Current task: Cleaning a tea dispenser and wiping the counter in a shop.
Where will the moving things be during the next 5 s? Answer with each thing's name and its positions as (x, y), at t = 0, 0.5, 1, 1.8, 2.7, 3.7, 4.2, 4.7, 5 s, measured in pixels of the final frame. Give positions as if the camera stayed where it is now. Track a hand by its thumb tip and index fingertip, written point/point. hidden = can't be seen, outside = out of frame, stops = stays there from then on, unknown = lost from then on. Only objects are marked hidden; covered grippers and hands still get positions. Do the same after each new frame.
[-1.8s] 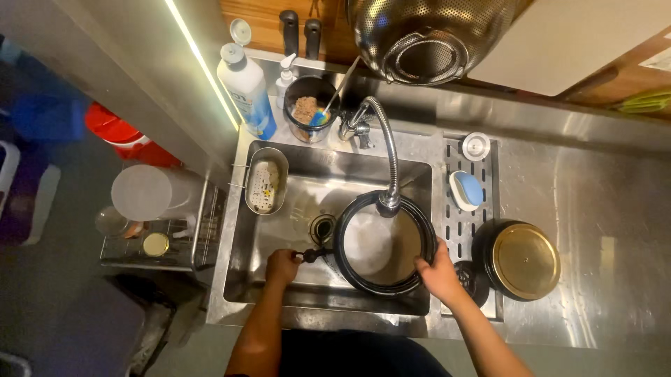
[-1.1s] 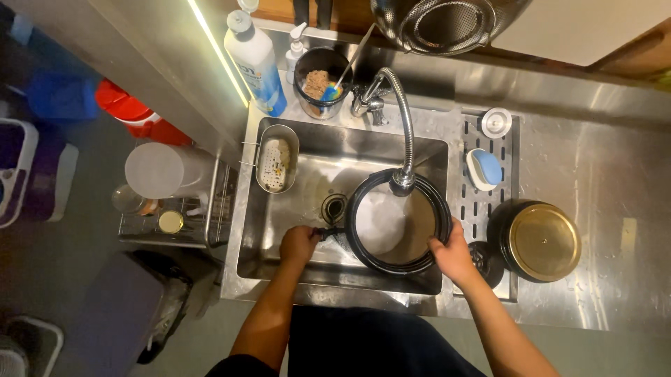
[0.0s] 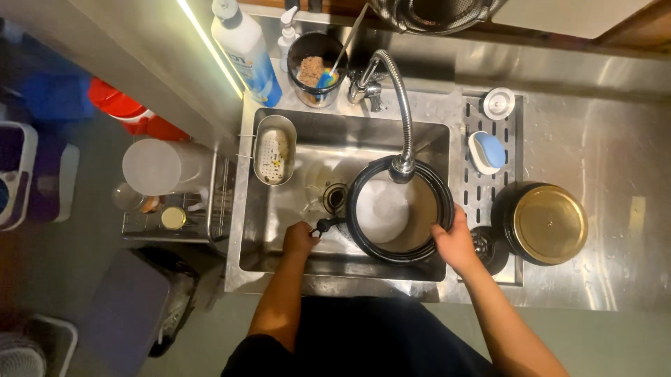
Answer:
black and steel tea dispenser: (398, 209) (397, 211) (397, 214) (398, 216) (393, 222) (338, 251) (318, 261) (328, 265) (319, 267)
flexible chrome faucet: (404, 103) (404, 103) (404, 103) (410, 113) (418, 104) stops
left hand: (319, 240)/(311, 233) (323, 239)/(318, 242) (375, 118)/(374, 117) (430, 141)/(427, 145) (286, 247)/(275, 231) (271, 303)/(229, 286) (270, 294)/(243, 282) (289, 283)/(257, 271) (323, 287)/(284, 268)
right hand: (434, 226)/(447, 203) (435, 226)/(446, 216) (436, 228)/(451, 214) (437, 231)/(457, 213) (381, 220)/(380, 229) (473, 235)/(445, 204) (429, 228)/(410, 211) (434, 233)/(416, 225) (432, 234)/(415, 232)

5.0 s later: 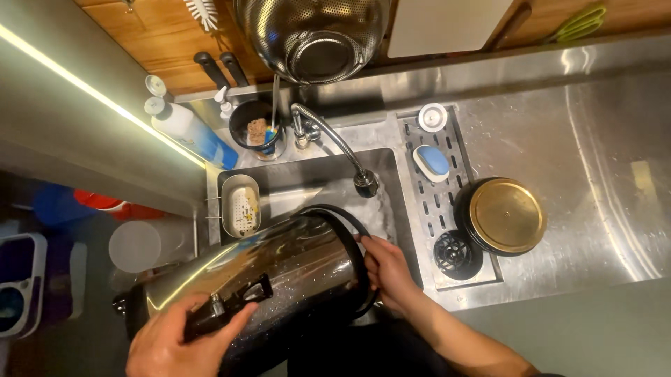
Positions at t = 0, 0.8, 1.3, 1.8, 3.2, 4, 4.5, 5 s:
black and steel tea dispenser: (257, 291) (338, 229) (334, 234) (331, 219) (356, 221) (341, 211) (342, 209) (363, 227)
left hand: (247, 306)/(207, 295) (262, 298)/(246, 282) (262, 233)/(267, 219) (323, 145)/(324, 116) (327, 211)/(315, 187) (314, 209)/(299, 194) (318, 214)/(302, 192) (339, 243)/(317, 215)
right hand: (367, 240)/(354, 241) (383, 217)/(359, 201) (319, 250)/(322, 230) (357, 206)/(358, 196) (337, 191)/(335, 188) (332, 172)/(332, 170) (336, 204)/(331, 189) (402, 216)/(408, 190)

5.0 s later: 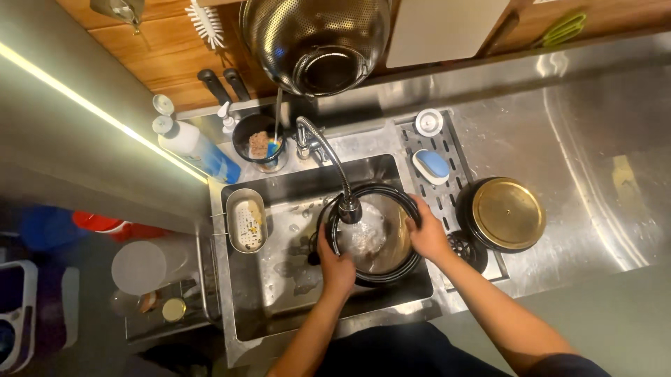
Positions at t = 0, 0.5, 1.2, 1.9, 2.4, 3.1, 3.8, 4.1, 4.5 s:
black and steel tea dispenser: (371, 235) (356, 241) (360, 241) (362, 238) (359, 241) (363, 240) (371, 229) (378, 228) (387, 225)
flexible chrome faucet: (331, 156) (331, 156) (331, 156) (331, 156) (331, 156) (331, 156) (331, 156) (331, 156) (349, 132)
left hand: (346, 252)/(322, 225) (324, 256)/(304, 227) (316, 264)/(307, 264) (294, 268)/(286, 276) (313, 264)/(329, 269) (303, 242)/(311, 253) (320, 148)/(319, 152) (322, 147)/(321, 135) (382, 139)/(385, 150)
right hand: (406, 221)/(411, 195) (392, 227)/(391, 203) (401, 225)/(404, 201) (400, 224)/(403, 201) (399, 225)/(403, 203) (349, 290)/(344, 260) (354, 284)/(352, 268) (358, 287)/(353, 278) (359, 283)/(357, 277)

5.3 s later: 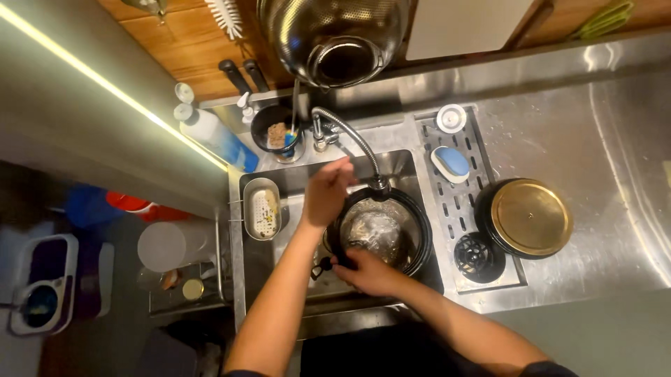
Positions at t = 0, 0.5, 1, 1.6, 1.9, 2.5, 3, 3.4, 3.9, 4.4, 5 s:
black and steel tea dispenser: (377, 232) (364, 253) (356, 255) (322, 286) (319, 292) (288, 287) (280, 288) (289, 288) (374, 291) (406, 293) (411, 293)
left hand: (349, 168)/(349, 161) (298, 259)/(302, 277) (280, 264)/(288, 270) (277, 303)/(262, 271) (259, 311)/(240, 291) (242, 305)/(210, 283) (259, 297)/(228, 275) (267, 297)/(233, 273) (327, 269)/(307, 231) (340, 160)/(330, 120) (377, 181)/(382, 176)
right hand: (335, 273)/(335, 269) (348, 254)/(349, 262) (338, 258)/(339, 259) (337, 273)/(326, 290) (403, 309)/(355, 281) (410, 256)/(389, 247) (405, 259)/(384, 257) (420, 261)/(393, 259) (511, 331)/(484, 309) outside/(536, 368) outside/(560, 369)

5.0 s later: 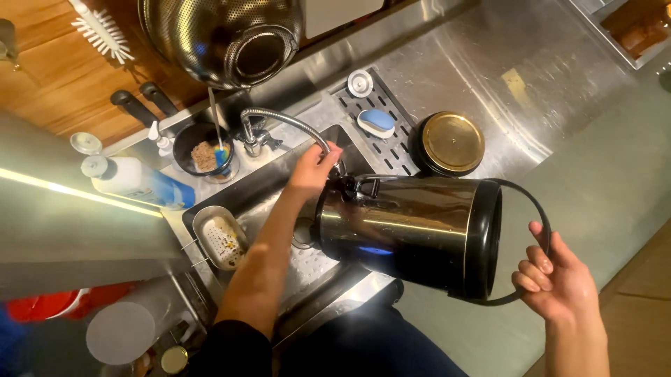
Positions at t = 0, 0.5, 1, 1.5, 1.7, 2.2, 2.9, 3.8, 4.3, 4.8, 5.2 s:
black and steel tea dispenser: (407, 235) (415, 235) (391, 229) (364, 221) (351, 230) (337, 233) (344, 230) (345, 230) (353, 238) (356, 253) (340, 260)
flexible chrome faucet: (296, 124) (295, 128) (282, 147) (277, 149) (284, 148) (281, 145) (281, 145) (281, 145) (300, 125) (292, 123) (292, 123)
left hand: (335, 155)/(337, 149) (332, 156)/(335, 156) (310, 189)/(312, 185) (309, 190)/(315, 190) (320, 184)/(324, 182) (294, 174)/(301, 173) (267, 140)/(281, 140) (297, 158)/(295, 137) (337, 136)/(320, 118) (271, 260)/(250, 258) (266, 271)/(273, 271)
right hand: (555, 234)/(535, 229) (554, 250)/(542, 246) (515, 243)/(515, 243) (397, 212)/(383, 221) (368, 221)/(356, 232) (390, 216)/(376, 226) (397, 217)/(382, 226) (399, 217)/(385, 227) (363, 222)/(351, 231) (385, 253)/(358, 251) (363, 285)/(333, 263)

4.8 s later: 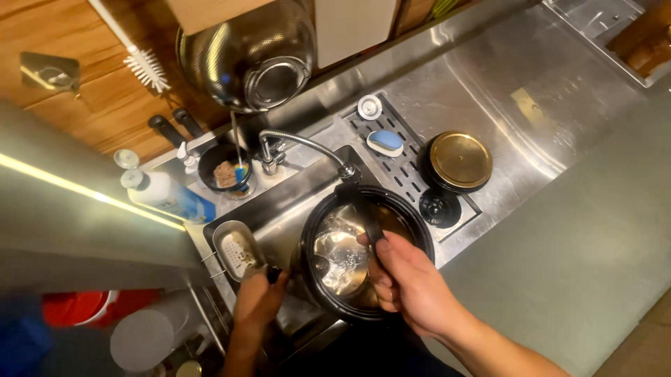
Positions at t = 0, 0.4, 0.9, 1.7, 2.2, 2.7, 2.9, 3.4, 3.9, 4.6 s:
black and steel tea dispenser: (362, 253) (346, 259) (346, 258) (310, 270) (278, 262) (351, 257) (386, 258) (435, 250) (415, 245) (411, 241)
flexible chrome faucet: (308, 142) (308, 142) (308, 142) (308, 142) (308, 142) (308, 142) (308, 142) (308, 142) (308, 142) (293, 152)
left hand: (283, 264)/(264, 263) (278, 275)/(285, 276) (290, 294)/(285, 286) (262, 277)/(245, 259) (313, 270)/(311, 264) (290, 257)/(278, 238) (326, 243)/(313, 225) (293, 166)/(294, 144) (300, 177)/(290, 149) (322, 191)/(322, 186)
right hand: (383, 245)/(359, 244) (358, 266)/(333, 249) (356, 271)/(332, 237) (415, 226)/(398, 227) (397, 236)/(387, 241) (460, 228)/(445, 221) (500, 238)/(483, 232) (589, 271)/(571, 261) (563, 260)/(549, 252) (553, 259)/(539, 250)

